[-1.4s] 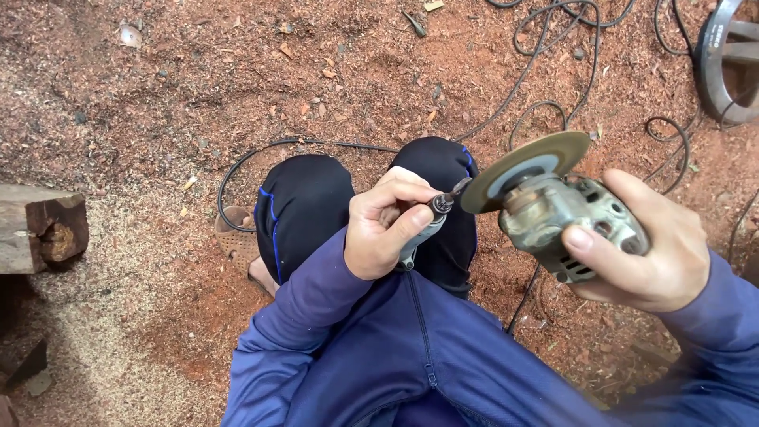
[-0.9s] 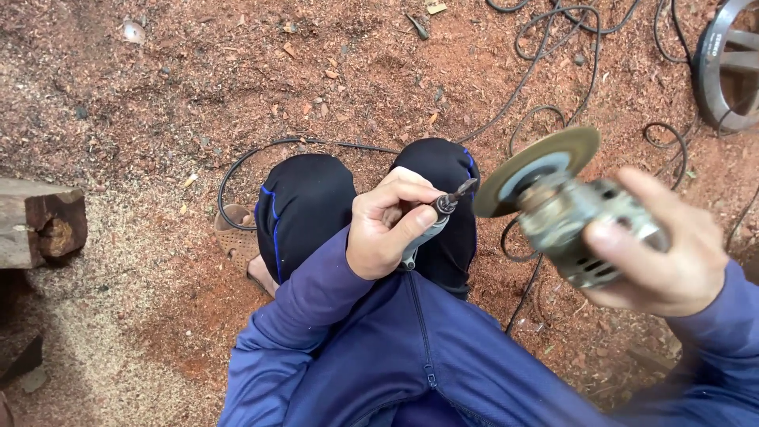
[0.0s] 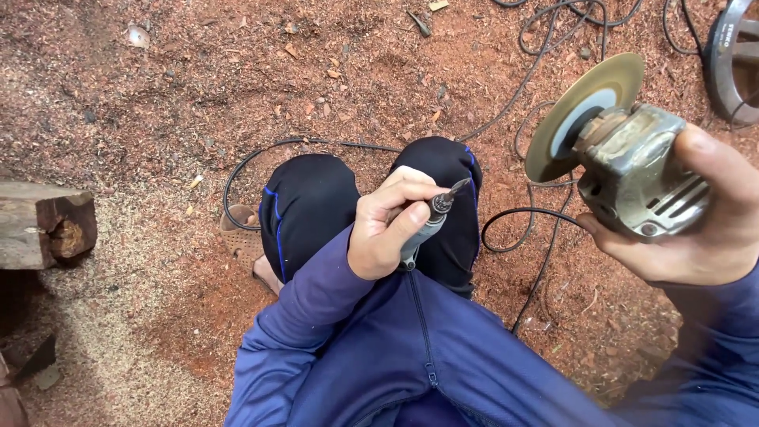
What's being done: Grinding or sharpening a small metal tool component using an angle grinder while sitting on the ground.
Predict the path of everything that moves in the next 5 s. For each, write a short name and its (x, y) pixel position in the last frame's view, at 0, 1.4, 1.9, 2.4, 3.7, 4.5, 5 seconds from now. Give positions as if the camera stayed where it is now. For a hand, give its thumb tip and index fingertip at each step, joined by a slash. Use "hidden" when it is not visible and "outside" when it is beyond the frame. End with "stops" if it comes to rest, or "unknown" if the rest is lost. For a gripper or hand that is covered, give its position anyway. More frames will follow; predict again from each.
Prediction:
angle grinder with disc: (629, 160) (545, 206) (584, 176) (546, 206) (553, 207) (579, 183) (554, 209)
right hand: (593, 213)/(687, 151) (549, 238)/(565, 194) (564, 215)/(626, 173) (555, 238)/(586, 179) (563, 255)/(559, 233) (568, 230)/(615, 174) (571, 260)/(556, 234)

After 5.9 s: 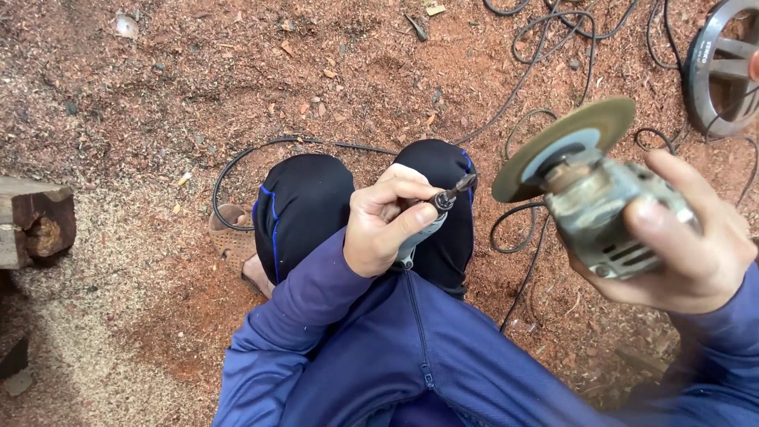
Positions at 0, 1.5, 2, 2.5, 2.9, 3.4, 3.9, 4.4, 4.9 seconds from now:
angle grinder with disc: (596, 202) (613, 197) (565, 210) (602, 194) (561, 213) (610, 182) (564, 211) (582, 186) (578, 214)
right hand: (591, 241)/(631, 199) (589, 239)/(652, 191) (574, 267)/(580, 229) (584, 235)/(641, 185) (570, 268)/(567, 238) (587, 229)/(650, 180) (577, 255)/(566, 235) (582, 235)/(611, 184) (585, 264)/(591, 239)

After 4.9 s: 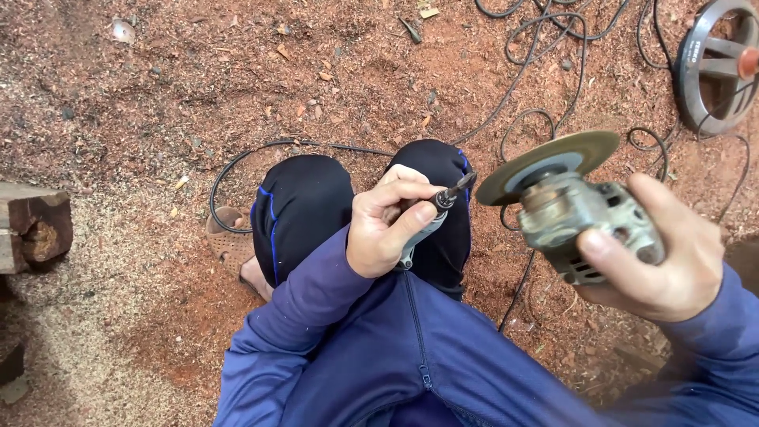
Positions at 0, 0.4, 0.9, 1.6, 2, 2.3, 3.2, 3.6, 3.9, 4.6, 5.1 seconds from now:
angle grinder with disc: (573, 215) (566, 200) (564, 204) (560, 208) (611, 159) (594, 193) (626, 157) (601, 196) (574, 214) (549, 213) (568, 192)
right hand: (580, 265)/(587, 239) (566, 244)/(583, 216) (570, 254)/(579, 226) (574, 263)/(578, 224) (583, 211)/(664, 134) (579, 233)/(630, 187) (587, 218)/(685, 145) (589, 230)/(639, 193) (581, 264)/(585, 238) (558, 243)/(557, 216) (570, 239)/(593, 188)

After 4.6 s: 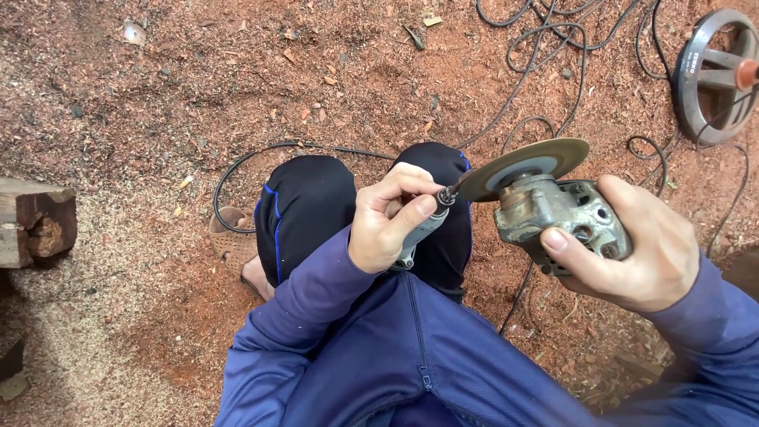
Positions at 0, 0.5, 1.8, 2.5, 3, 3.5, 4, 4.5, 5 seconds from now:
angle grinder with disc: (550, 212) (569, 192) (566, 195) (558, 206) (573, 207) (576, 188) (555, 209) (575, 191) (554, 208)
right hand: (559, 243)/(558, 215) (571, 239)/(593, 187) (575, 247)/(585, 194) (576, 265)/(572, 224) (577, 251)/(587, 226) (572, 231)/(604, 195) (567, 242)/(607, 178) (563, 227)/(595, 209) (562, 239)/(603, 176)

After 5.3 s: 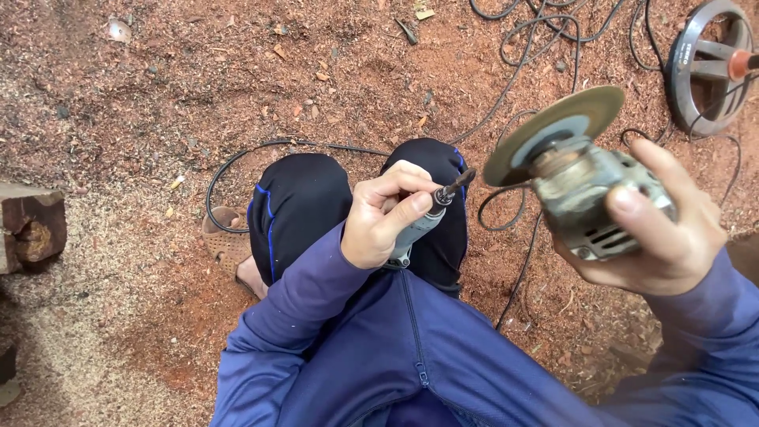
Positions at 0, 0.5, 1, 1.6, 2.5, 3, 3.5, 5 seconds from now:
angle grinder with disc: (585, 186) (571, 193) (554, 212) (559, 211) (551, 209) (580, 205) (571, 192) (546, 195)
right hand: (561, 209)/(610, 193) (566, 237)/(598, 191) (567, 265)/(564, 234) (578, 270)/(574, 227) (565, 265)/(556, 232) (578, 245)/(610, 212) (569, 240)/(595, 191) (549, 245)/(576, 199)

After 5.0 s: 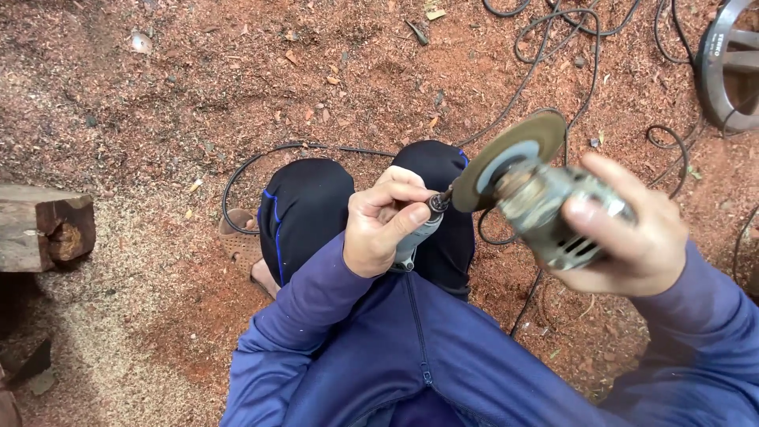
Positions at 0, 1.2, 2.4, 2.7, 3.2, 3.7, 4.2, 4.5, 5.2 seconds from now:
angle grinder with disc: (544, 199) (544, 208) (558, 216) (544, 219) (575, 182) (549, 216) (584, 174) (594, 198) (553, 214)
right hand: (551, 250)/(571, 203) (553, 263)/(560, 225) (569, 266)/(566, 240) (562, 270)/(549, 240) (572, 240)/(611, 172) (565, 273)/(558, 237) (569, 228)/(632, 164) (583, 240)/(632, 188) (567, 262)/(555, 235)

